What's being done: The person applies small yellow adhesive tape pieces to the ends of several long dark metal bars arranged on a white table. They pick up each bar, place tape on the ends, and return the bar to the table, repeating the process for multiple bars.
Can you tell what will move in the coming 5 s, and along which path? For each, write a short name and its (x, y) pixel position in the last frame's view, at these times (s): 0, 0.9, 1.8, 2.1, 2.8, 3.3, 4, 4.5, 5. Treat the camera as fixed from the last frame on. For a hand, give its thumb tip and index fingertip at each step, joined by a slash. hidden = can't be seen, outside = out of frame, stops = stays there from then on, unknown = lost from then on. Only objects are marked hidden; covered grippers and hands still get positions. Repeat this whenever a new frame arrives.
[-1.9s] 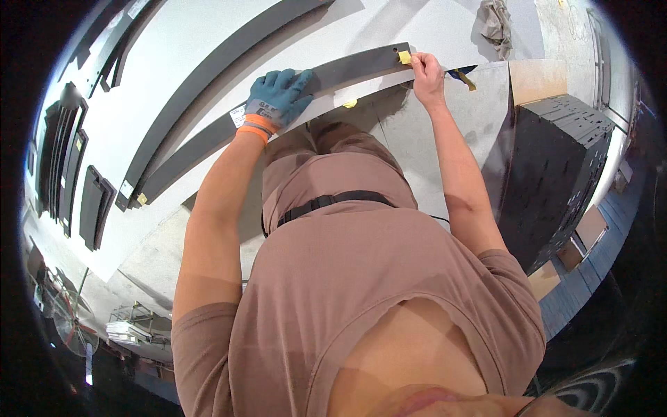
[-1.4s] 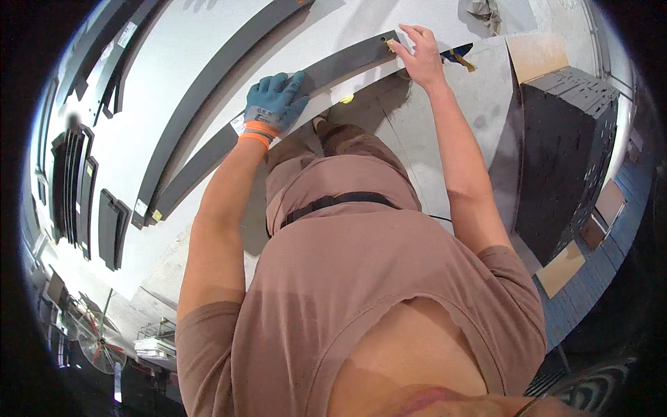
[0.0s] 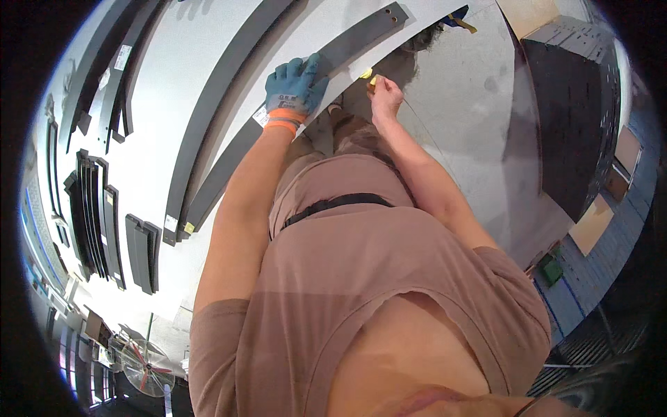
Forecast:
long dark metal bar: (279, 99) (273, 96) (180, 171) (263, 139) (266, 124) stops
yellow tape piece: (189, 227) (189, 227) (189, 227) (189, 227) (361, 24) stops
left hand: (324, 81)/(317, 56) (323, 74)/(304, 56) (103, 243)/(108, 232) (201, 198)/(207, 190) (296, 90)/(276, 80) (316, 78)/(297, 59) stops
right hand: (377, 76)/(374, 77) (378, 80)/(378, 80) (309, 93)/(292, 71) (343, 66)/(319, 52) (361, 31)/(367, 30) (366, 32)/(369, 31) (363, 32)/(367, 29) stops

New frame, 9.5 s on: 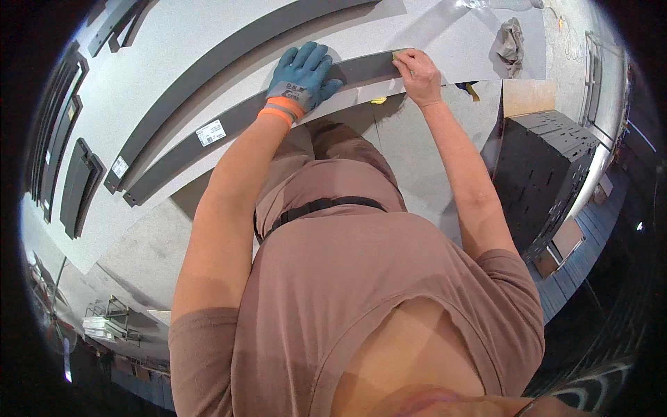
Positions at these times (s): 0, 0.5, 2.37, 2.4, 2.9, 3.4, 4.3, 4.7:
long dark metal bar: (266, 102) (266, 102) (268, 98) (268, 98) (265, 99) (257, 99) (233, 115) (208, 115)
yellow tape piece: (398, 54) (397, 55) (416, 55) (417, 55) (398, 107) (375, 97) (376, 101) hidden
left hand: (336, 82)/(328, 58) (334, 83)/(327, 59) (333, 82)/(325, 58) (333, 82)/(325, 57) (330, 82)/(322, 58) (330, 80)/(323, 56) (251, 124)/(239, 102) (231, 121)/(213, 99)
right hand: (396, 61)/(399, 58) (396, 59)/(401, 57) (425, 55)/(422, 56) (437, 59)/(433, 60) (403, 110)/(397, 105) (376, 100)/(374, 95) (321, 106)/(330, 84) (294, 82)/(274, 59)

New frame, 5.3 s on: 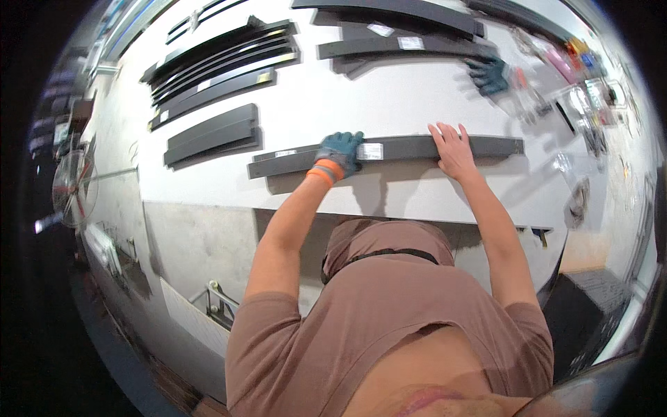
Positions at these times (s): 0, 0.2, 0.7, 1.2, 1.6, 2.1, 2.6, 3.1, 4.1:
long dark metal bar: (391, 149) (392, 147) (361, 139) (350, 141) stops
long dark metal bar: (208, 94) (208, 94) (208, 94) (219, 95) (222, 95) (224, 89) (228, 89) (238, 78) (245, 96)
left hand: (359, 165)/(360, 137) (357, 152)/(358, 138) (339, 135)/(332, 116) (241, 99)/(237, 104) (223, 86)/(227, 95) (225, 83)/(230, 88) (214, 86)/(221, 85) (210, 70)/(216, 70) (227, 88)/(233, 87)
right hand: (443, 158)/(432, 126) (435, 152)/(419, 125) (348, 116)/(352, 92) (273, 87)/(271, 72) (304, 72)/(296, 54) (301, 74)/(297, 54) (287, 80)/(282, 64) (278, 42)/(285, 35) (259, 64)/(279, 47)

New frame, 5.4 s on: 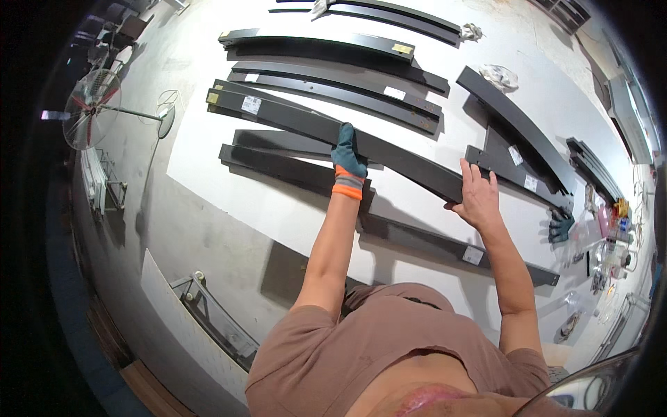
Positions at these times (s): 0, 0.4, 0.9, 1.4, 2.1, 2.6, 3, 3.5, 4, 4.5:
long dark metal bar: (339, 133) (379, 250) (430, 304) (461, 268) (477, 244) (493, 255) (486, 303) stops
long dark metal bar: (328, 120) (380, 237) (427, 263) (459, 281) (480, 255) (501, 259) stops
yellow tape piece: (446, 143) (446, 143) (446, 143) (446, 143) (446, 143) (446, 143) (446, 143) (532, 319) stops
left hand: (347, 128)/(349, 125) (371, 241)/(379, 235) (426, 294)/(430, 291) (476, 265)/(476, 269) (493, 272)/(489, 269) (474, 262)/(482, 251) (474, 305)/(483, 291) (500, 317)/(514, 304) stops
right hand: (456, 207)/(466, 165) (474, 289)/(480, 267) (492, 330)/(499, 319) (527, 297)/(531, 285) (530, 280)/(536, 265) (532, 288)/(538, 276) (527, 325)/(538, 311) (529, 321)/(530, 322) stops

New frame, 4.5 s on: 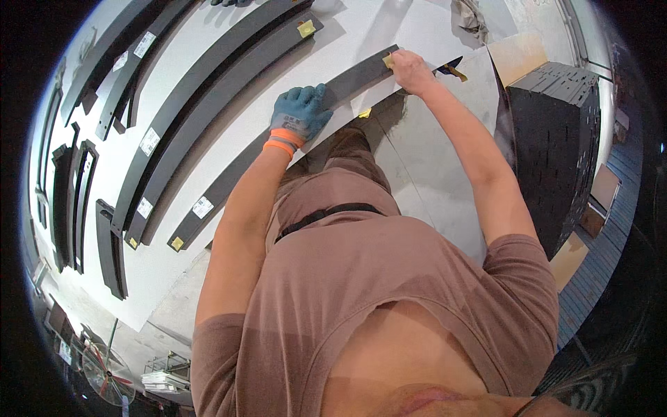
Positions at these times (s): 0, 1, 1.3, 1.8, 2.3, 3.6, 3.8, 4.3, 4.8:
right hand: (393, 65)/(391, 62) (388, 63)/(393, 63) (389, 64)/(393, 62) (389, 67)/(393, 65) (390, 65)/(394, 62) (391, 62)/(394, 61) (392, 61)/(394, 59) (399, 58)/(401, 60) (407, 60)/(403, 61)

